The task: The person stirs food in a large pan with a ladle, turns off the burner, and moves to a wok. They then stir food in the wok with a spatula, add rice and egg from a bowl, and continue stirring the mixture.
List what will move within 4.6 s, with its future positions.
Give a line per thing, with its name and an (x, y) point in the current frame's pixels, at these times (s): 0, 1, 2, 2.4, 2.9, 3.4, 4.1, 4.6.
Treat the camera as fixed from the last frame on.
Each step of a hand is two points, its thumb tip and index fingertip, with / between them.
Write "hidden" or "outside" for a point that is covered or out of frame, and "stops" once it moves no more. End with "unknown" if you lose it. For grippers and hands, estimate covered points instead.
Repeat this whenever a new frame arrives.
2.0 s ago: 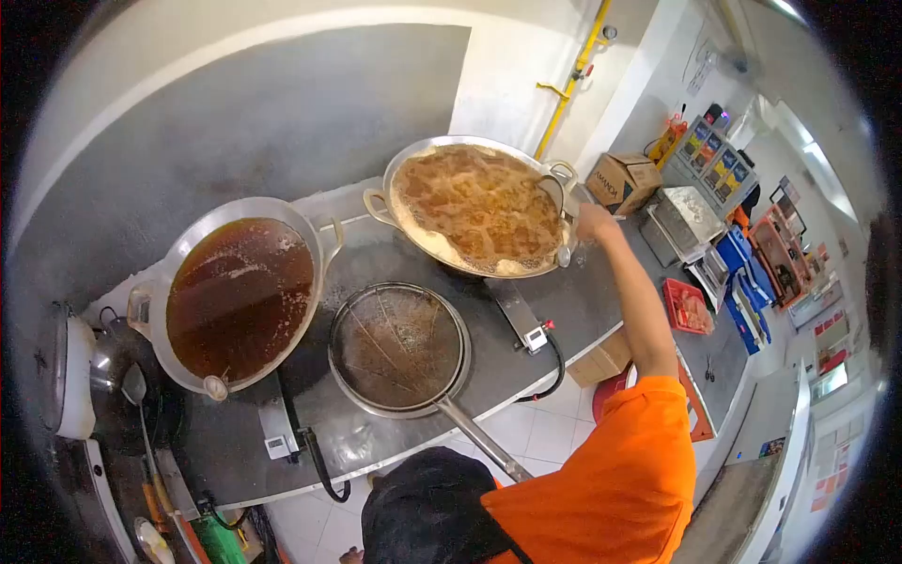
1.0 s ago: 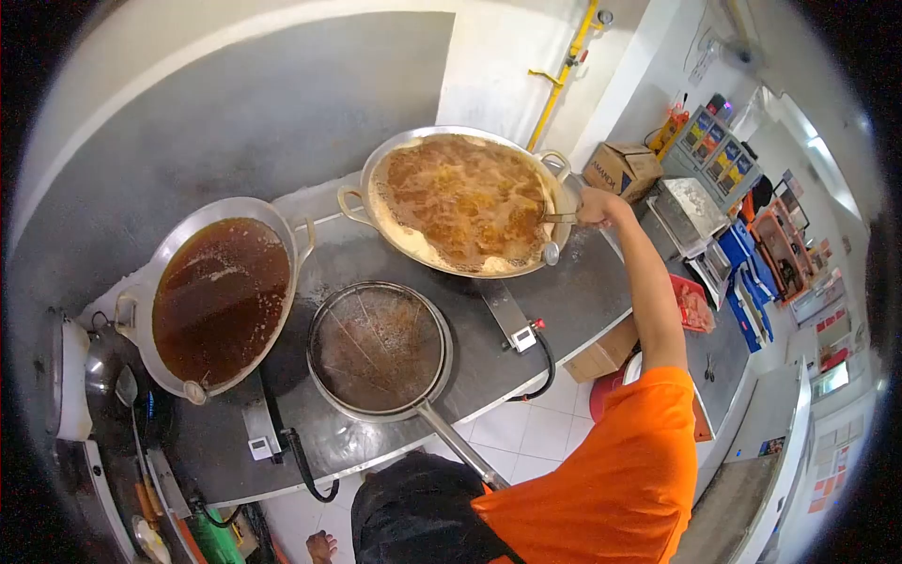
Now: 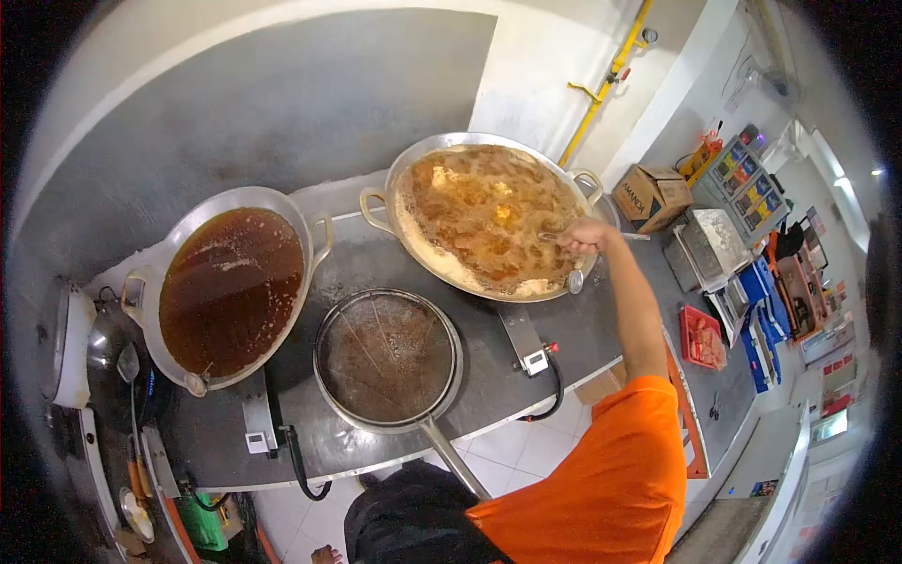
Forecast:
wire mesh skimmer ladle: (548, 237) (566, 248) (570, 250) (553, 258) (591, 231) (557, 253) (531, 241) (552, 237)
left hand: (324, 539)/(329, 540) (330, 540)/(335, 533) (312, 526)/(319, 528) (308, 516)/(314, 520) (312, 524)/(316, 526) (335, 541)/(334, 542) (315, 539)/(318, 541) (304, 538)/(309, 539)
right hand: (563, 244)/(563, 246) (596, 254)/(602, 263) (602, 254)/(602, 242) (614, 300)/(613, 293) (627, 255)/(627, 250) (577, 251)/(579, 253) (534, 244)/(539, 249) (571, 249)/(581, 254)

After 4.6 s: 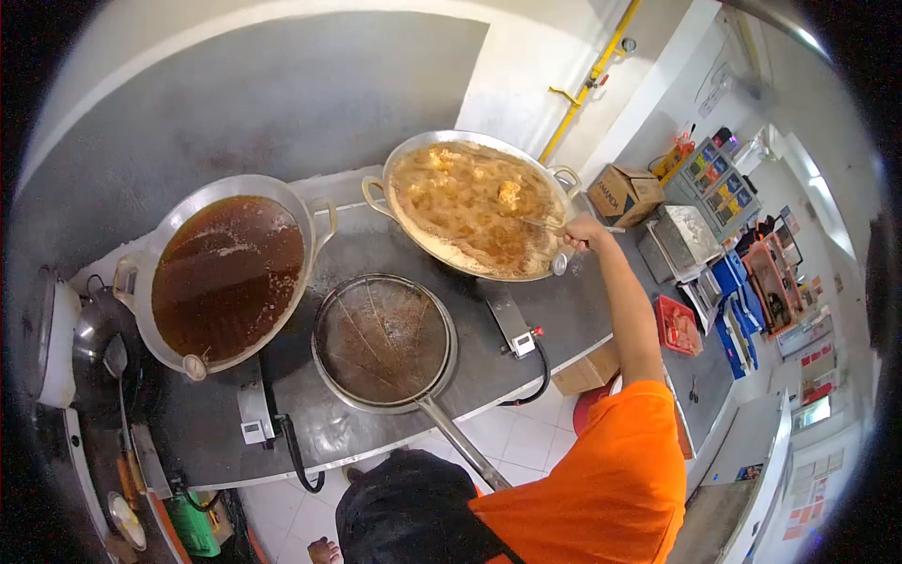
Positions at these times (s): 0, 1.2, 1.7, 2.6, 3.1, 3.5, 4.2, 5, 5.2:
wire mesh skimmer ladle: (538, 224) (546, 242) (526, 226) (523, 202) (558, 221) (527, 218) (558, 200) (555, 230) (545, 233)
left hand: (302, 534)/(308, 535) (317, 527)/(317, 528) (318, 530)/(321, 529) (317, 520)/(320, 521) (320, 531)/(325, 532) (314, 531)/(323, 532) (316, 527)/(325, 528) (334, 539)/(332, 540) (318, 534)/(316, 534)
right hand: (556, 234)/(565, 239) (589, 259)/(594, 259) (567, 260)/(574, 255) (588, 250)/(590, 249) (580, 225)/(585, 223) (533, 221)/(539, 223) (581, 214)/(590, 214) (584, 229)/(588, 229) (567, 236)/(574, 233)

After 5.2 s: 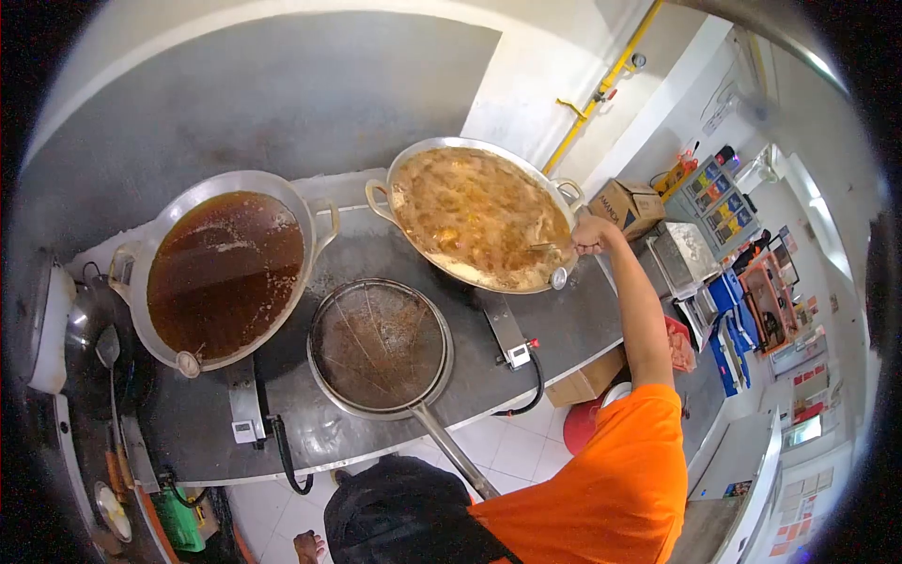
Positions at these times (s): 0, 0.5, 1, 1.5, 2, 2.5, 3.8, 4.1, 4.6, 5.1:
wire mesh skimmer ladle: (547, 247) (511, 243) (496, 226) (520, 237) (524, 243) (524, 260) (423, 383) stops
left hand: (305, 535)/(303, 535) (300, 530)/(307, 530) (315, 536)/(318, 540) (305, 533)/(309, 538) (306, 533)/(309, 533) (299, 533)/(302, 531) (318, 558)/(325, 558) outside outside outside
right hand: (569, 250)/(576, 248) (522, 249)/(531, 254) (512, 234)/(520, 240) (549, 248)/(560, 254) (564, 270)/(572, 263) (581, 319)/(581, 303) (501, 415)/(497, 420) (522, 367)/(510, 373) (524, 359)/(507, 366) (523, 359)/(507, 366)

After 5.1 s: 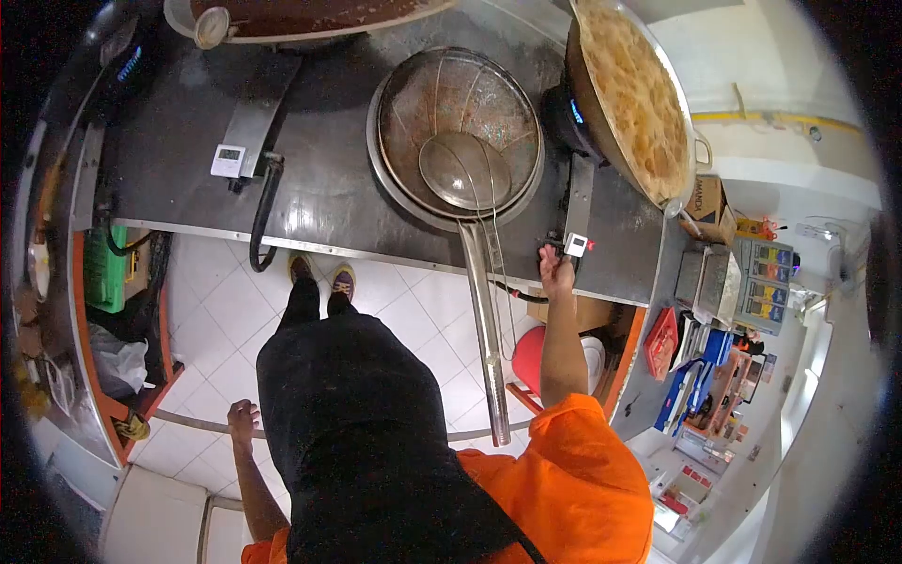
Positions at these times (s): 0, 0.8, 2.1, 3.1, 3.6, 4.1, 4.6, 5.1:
left hand: (240, 399)/(246, 404) (243, 402)/(248, 400) (249, 402)/(254, 400) (256, 403)/(258, 400) (253, 401)/(256, 400) (247, 401)/(253, 400) (186, 380)/(187, 377) (103, 324)/(111, 318)
right hand: (570, 253)/(552, 249) (570, 254)/(552, 246) (570, 254)/(551, 249) (570, 254)/(552, 250) (569, 254)/(550, 250) (552, 302)/(530, 309) (383, 368)/(382, 372) (137, 280)/(150, 277)

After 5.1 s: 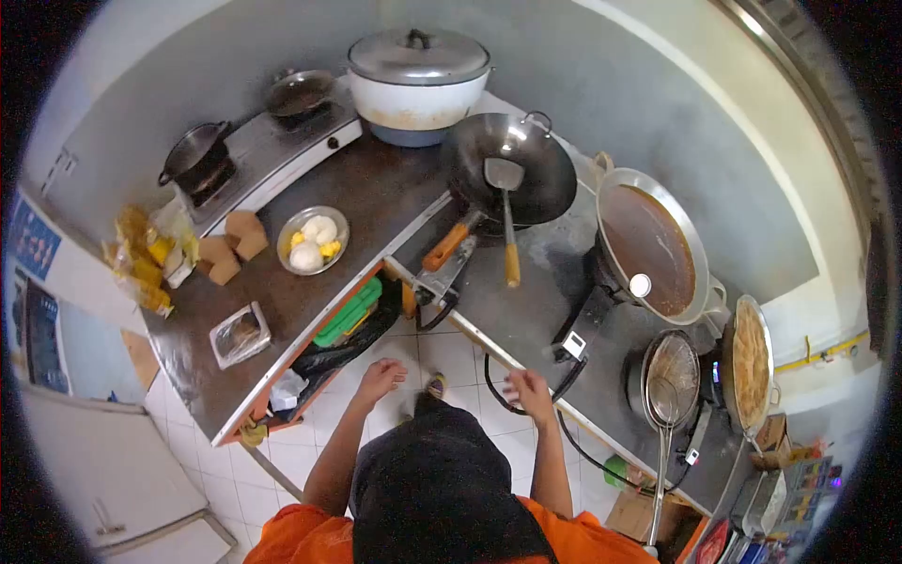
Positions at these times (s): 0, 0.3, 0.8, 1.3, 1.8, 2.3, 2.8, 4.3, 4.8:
metal spatula with wooden handle: (507, 223) (507, 217) (581, 203) (563, 181) (548, 171) (543, 166) (529, 170) (659, 262) (659, 261)
black gas valve handle: (423, 295) hidden hidden hidden hidden (434, 309) (433, 310) (456, 271) (456, 271)
left hand: (396, 365)/(401, 366) (419, 248)/(436, 264) (465, 239)/(470, 249) (457, 248)/(458, 256) (422, 261)/(426, 279) (425, 296)/(425, 307) (422, 300)/(417, 308) (445, 249)/(449, 258) (441, 250)/(447, 260)
right hand: (513, 374)/(511, 377) (516, 240)/(523, 259) (621, 176)/(620, 174) (592, 147)/(596, 153) (568, 154)/(572, 152) (561, 136)/(559, 140) (540, 140)/(545, 145) (673, 306)/(675, 303) (671, 308)/(677, 300)

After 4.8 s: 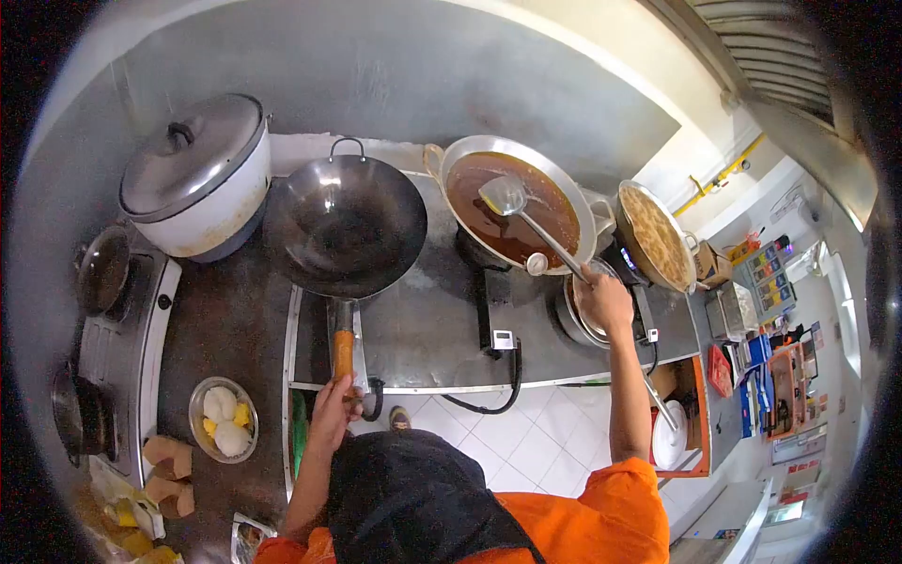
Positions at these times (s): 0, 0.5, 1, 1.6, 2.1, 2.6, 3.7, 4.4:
metal spatula with wooden handle: (547, 238) (474, 240) (418, 222) (382, 275) (372, 290) (384, 304) stops
left hand: (345, 378)/(355, 377) (346, 380)/(354, 381) (347, 381)/(355, 386) (345, 385)/(357, 387) (325, 419)/(339, 412) (258, 550)/(252, 563) (250, 556)/(227, 562) (249, 556)/outside
right hand: (586, 284)/(586, 270) (546, 297)/(534, 274) (478, 279)/(472, 257) (432, 329)/(437, 315) (407, 358)/(424, 326) (273, 509)/(266, 501) (269, 540)/(265, 533) (253, 521)/(253, 518)

